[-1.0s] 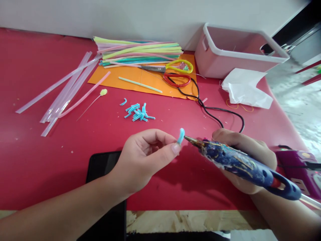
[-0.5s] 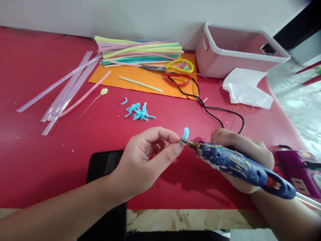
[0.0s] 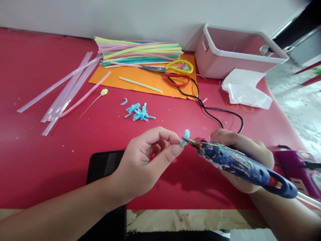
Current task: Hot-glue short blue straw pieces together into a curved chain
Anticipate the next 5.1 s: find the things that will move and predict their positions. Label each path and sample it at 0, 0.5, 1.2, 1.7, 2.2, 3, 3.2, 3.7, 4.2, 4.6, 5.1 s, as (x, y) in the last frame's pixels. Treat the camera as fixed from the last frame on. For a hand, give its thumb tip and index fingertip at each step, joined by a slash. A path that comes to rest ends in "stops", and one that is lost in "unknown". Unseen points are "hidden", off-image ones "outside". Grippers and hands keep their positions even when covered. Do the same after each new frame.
blue hot glue gun: (241, 165) (242, 162) (245, 162) (243, 172) (244, 172) (244, 172) (244, 172) (248, 170) (249, 166) (248, 172) (246, 171)
short curved light-blue piece: (186, 138) (185, 141) (189, 146) (189, 143) (188, 143) (188, 144) (188, 144) (187, 144) (187, 147) (186, 142) (189, 144)
left hand: (181, 146)/(178, 147) (182, 147)/(178, 148) (180, 148)/(179, 151) (183, 146)/(181, 150) (179, 145)/(179, 149) (178, 146)/(179, 152) (177, 146)/(179, 151) (176, 146)/(179, 151) (174, 146)/(180, 154) (176, 146)/(177, 149) (179, 148)/(180, 152)
right hand: (213, 159)/(214, 154) (212, 158)/(215, 153) (216, 156)/(216, 153) (223, 168)/(215, 160) (221, 166)/(215, 159) (221, 168)/(215, 160) (223, 168)/(215, 159) (222, 164)/(218, 160) (217, 161)/(217, 157) (229, 170)/(218, 161) (229, 168)/(217, 161)

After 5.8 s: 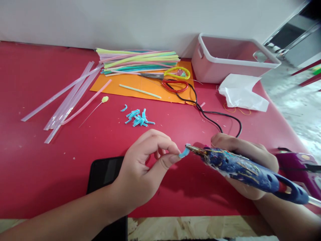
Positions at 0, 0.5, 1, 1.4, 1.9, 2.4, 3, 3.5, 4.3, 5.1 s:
blue hot glue gun: (248, 171) (251, 166) (245, 171) (246, 168) (248, 167) (248, 169) (247, 171) (246, 172) (242, 174) (241, 172)
short curved light-blue piece: (185, 153) (185, 150) (184, 151) (185, 151) (186, 152) (186, 152) (185, 152) (184, 151) (184, 147) (182, 145)
right hand: (220, 166)/(217, 160) (219, 159)/(216, 156) (218, 165)/(215, 160) (219, 162)/(217, 160) (219, 160)/(219, 161) (220, 162)/(218, 161) (218, 167)/(216, 160) (217, 164)/(216, 162) (215, 167)/(215, 163) (214, 164)/(214, 161)

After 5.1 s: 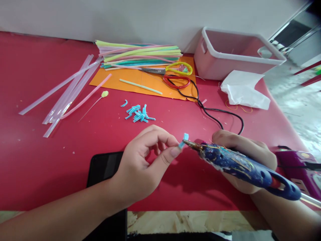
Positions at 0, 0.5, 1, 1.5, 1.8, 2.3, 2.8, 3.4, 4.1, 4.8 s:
blue hot glue gun: (242, 167) (241, 170) (245, 166) (246, 163) (242, 172) (241, 166) (241, 159) (236, 169) (240, 161) (246, 164)
short curved light-blue piece: (184, 140) (185, 142) (186, 146) (186, 145) (184, 140) (185, 142) (185, 143) (183, 139) (183, 142) (181, 138)

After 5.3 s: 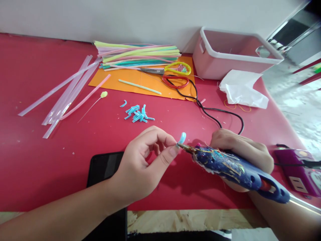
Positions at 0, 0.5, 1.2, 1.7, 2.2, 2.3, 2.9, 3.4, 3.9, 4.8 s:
blue hot glue gun: (234, 169) (233, 169) (235, 170) (236, 169) (237, 164) (239, 162) (239, 168) (239, 169) (238, 161) (199, 133)
short curved light-blue piece: (182, 139) (182, 139) (182, 141) (182, 140) (183, 143) (184, 143) (183, 141) (183, 142) (185, 145) (200, 174)
left hand: (178, 146)/(174, 152) (179, 148)/(174, 154) (183, 152)/(174, 156) (184, 152)/(173, 155) (183, 150)/(178, 154) (182, 149)/(177, 154) (178, 147)/(175, 152) (177, 149)/(176, 153) (177, 150)/(176, 154) (174, 164)/(191, 172)
right hand: (217, 159)/(210, 155) (217, 158)/(210, 155) (218, 160)/(212, 156) (218, 157)/(212, 155) (215, 156)/(213, 152) (214, 155)/(213, 151) (218, 156)/(213, 155) (219, 158)/(212, 155) (213, 153)/(212, 148) (197, 193)/(197, 172)

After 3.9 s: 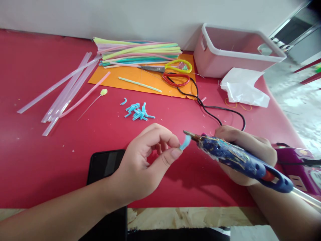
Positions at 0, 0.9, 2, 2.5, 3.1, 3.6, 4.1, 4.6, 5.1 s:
blue hot glue gun: (239, 159) (200, 131) (200, 131) (200, 131) (200, 131) (200, 131) (200, 131) (198, 132) (218, 138)
short curved light-blue piece: (186, 143) (200, 172) (202, 180) (207, 189) (205, 178) (207, 181) (204, 184) (182, 139) (179, 132)
left hand: (177, 147)/(177, 152) (174, 162)/(192, 170) (178, 165)/(195, 177) (180, 168)/(196, 181) (198, 177)/(199, 178) (196, 180)/(198, 182) (190, 172)/(197, 182) (173, 143)/(174, 148) (180, 138)/(172, 141)
right hand: (213, 151)/(213, 146) (197, 191)/(197, 170) (208, 178)/(204, 179) (216, 194)/(214, 192) (211, 175)/(204, 175) (215, 176)/(209, 179) (209, 174)/(205, 180) (216, 137)/(203, 123) (209, 143)/(210, 134)

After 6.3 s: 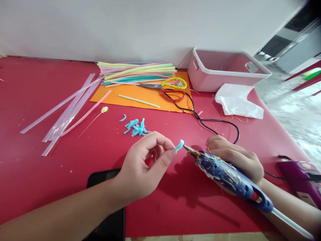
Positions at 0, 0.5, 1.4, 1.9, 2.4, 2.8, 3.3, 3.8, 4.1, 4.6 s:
blue hot glue gun: (232, 179) (231, 184) (229, 185) (232, 185) (234, 183) (233, 179) (231, 185) (232, 184) (232, 181) (233, 188)
short curved light-blue piece: (179, 146) (179, 150) (182, 152) (182, 153) (181, 155) (182, 156) (181, 152) (181, 155) (181, 155) (181, 152)
left hand: (174, 149)/(170, 155) (173, 154)/(171, 159) (174, 157)/(173, 161) (173, 157)/(173, 161) (173, 158)/(174, 162) (173, 158)/(173, 162) stops
right hand: (213, 171)/(204, 163) (216, 173)/(202, 167) (214, 171)/(205, 168) (215, 171)/(206, 167) (213, 173)/(206, 166) (210, 172)/(208, 164) (214, 172)/(207, 167) (213, 171)/(206, 166) (213, 171)/(205, 165) (215, 173)/(207, 170)

